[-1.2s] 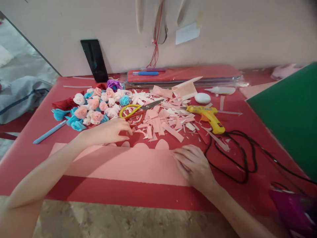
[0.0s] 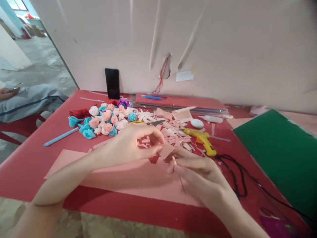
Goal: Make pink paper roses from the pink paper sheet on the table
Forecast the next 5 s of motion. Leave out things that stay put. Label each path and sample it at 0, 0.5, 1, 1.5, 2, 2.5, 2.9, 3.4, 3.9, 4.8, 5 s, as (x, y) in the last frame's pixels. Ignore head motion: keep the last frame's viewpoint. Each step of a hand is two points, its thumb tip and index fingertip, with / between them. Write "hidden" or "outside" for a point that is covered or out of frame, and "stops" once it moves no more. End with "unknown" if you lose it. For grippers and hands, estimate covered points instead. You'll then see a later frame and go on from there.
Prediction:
pink paper petal: (166, 152) (166, 154) (171, 166) (171, 164) (173, 164) (172, 156) (172, 154) (167, 149) (170, 154) (177, 157) (175, 159)
thin wire stem with pink bud: (180, 180) (181, 174) (191, 181) (194, 190) (190, 190) hidden hidden hidden (188, 179) (187, 180) hidden
left hand: (159, 146)/(160, 148) (159, 149)/(171, 151) (168, 158)/(175, 162) (172, 159)/(173, 166) (168, 161)/(171, 168) (167, 155)/(171, 162) (168, 156)/(168, 161) (167, 149)/(175, 142) (172, 153)/(178, 143) (175, 159)/(179, 155) (176, 160)/(178, 155)
right hand: (174, 165)/(168, 179) (170, 158)/(172, 173) (179, 161)/(183, 177) (177, 156)/(180, 180) (172, 163)/(174, 184) (175, 160)/(169, 165) (178, 157)/(171, 158) (180, 155)/(175, 161) (170, 161)/(172, 175) (176, 161)/(176, 167) (176, 163)/(176, 176)

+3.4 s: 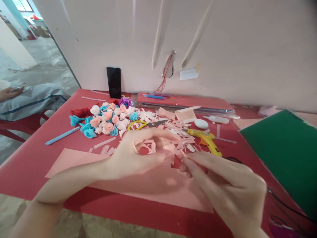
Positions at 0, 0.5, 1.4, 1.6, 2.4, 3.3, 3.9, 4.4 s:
pink paper petal: (170, 152) (173, 158) (181, 161) (178, 163) (174, 162) (175, 158) (178, 159) (179, 159)
left hand: (169, 151)/(179, 144) (175, 157)/(182, 146) (178, 163)/(183, 159) (179, 165)/(182, 159) (174, 166)/(175, 160) (178, 161)/(180, 157) (180, 165)/(180, 161) (178, 160)/(178, 162)
right hand: (184, 159)/(179, 165) (173, 165)/(175, 180) (180, 166)/(180, 173) (179, 167)/(180, 182) (172, 167)/(170, 176) (177, 165)/(169, 170) (178, 168)/(170, 179) (170, 169)/(166, 172)

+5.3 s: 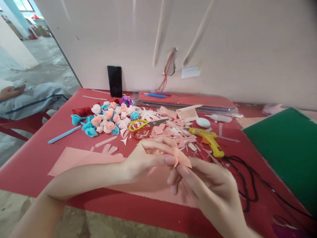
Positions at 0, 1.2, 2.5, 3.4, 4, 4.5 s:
pink paper petal: (181, 159) (180, 158) (177, 161) (180, 164) (180, 168) (180, 169)
thin wire stem with pink bud: (184, 187) hidden hidden (192, 195) stops
left hand: (178, 161)/(179, 165) (179, 161)/(178, 157) (180, 164)/(177, 159) (171, 158)/(169, 158) (172, 158)/(170, 160) (174, 163)/(176, 160)
right hand: (176, 164)/(171, 181) (179, 165)/(169, 160) (176, 164)/(173, 175) (178, 171)/(177, 178) (177, 176)/(174, 178) (178, 176)/(179, 181)

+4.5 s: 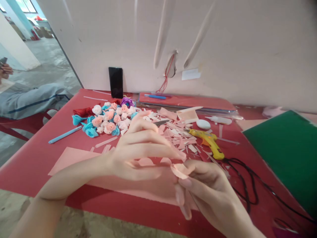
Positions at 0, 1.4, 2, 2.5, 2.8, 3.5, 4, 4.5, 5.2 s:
pink paper petal: (180, 171) (179, 168) (180, 167) (180, 167) (180, 167) (179, 168) (178, 169) (176, 167) (177, 163)
left hand: (175, 164)/(177, 161) (175, 161)/(170, 164) (173, 160)/(172, 160) (169, 160)/(172, 164) (169, 160)/(171, 163) (180, 173)/(180, 170) (179, 173)/(181, 164) (173, 161)/(165, 166) (173, 153)/(174, 156)
right hand: (178, 177)/(179, 182) (175, 175)/(178, 184) (175, 174)/(177, 184) (175, 173)/(175, 181) (175, 175)/(177, 181) (175, 172)/(174, 180) (176, 172)/(175, 182) (179, 167)/(173, 176) (178, 164)/(172, 167)

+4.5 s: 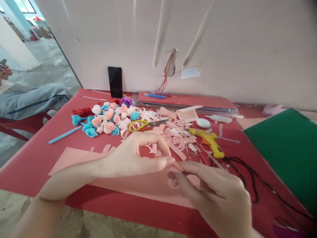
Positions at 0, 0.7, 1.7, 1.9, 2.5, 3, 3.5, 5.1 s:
pink paper petal: (175, 167) (176, 162) (173, 164) (173, 165) (172, 168) (173, 169) (174, 165) (172, 155)
left hand: (172, 160)/(164, 166) (172, 152)/(173, 156) (171, 167)/(169, 169) (169, 167)/(166, 168) (175, 171)/(166, 169) (177, 176)/(171, 174) (182, 171)/(169, 168) (177, 157)/(170, 159)
right hand: (178, 167)/(172, 175) (177, 163)/(171, 166) (175, 167)/(175, 186) (178, 167)/(175, 179) (180, 170)/(176, 185) (173, 175)/(172, 189) (183, 172)/(174, 172) (173, 158)/(162, 167)

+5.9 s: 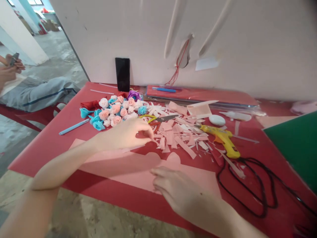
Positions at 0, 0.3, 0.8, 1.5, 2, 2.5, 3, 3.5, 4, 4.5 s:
narrow pink paper strip: (136, 147) (136, 147) (136, 147) (143, 145) hidden hidden hidden hidden hidden hidden
left hand: (148, 137)/(149, 142) (126, 148)/(117, 152) (120, 144)/(119, 147) (132, 144)/(132, 149) (146, 120)/(147, 118) (129, 147)/(125, 148) (129, 148)/(126, 148) (130, 148)/(134, 148) (131, 151)/(131, 153) (128, 141)/(127, 143)
right hand: (166, 186)/(154, 186) (160, 187)/(150, 179) (163, 190)/(149, 179) (156, 190)/(148, 187) (156, 189)/(150, 189) (157, 196)/(145, 187) (158, 197)/(150, 191) (164, 200)/(152, 194) (159, 196)/(149, 191) (155, 191)/(147, 187)

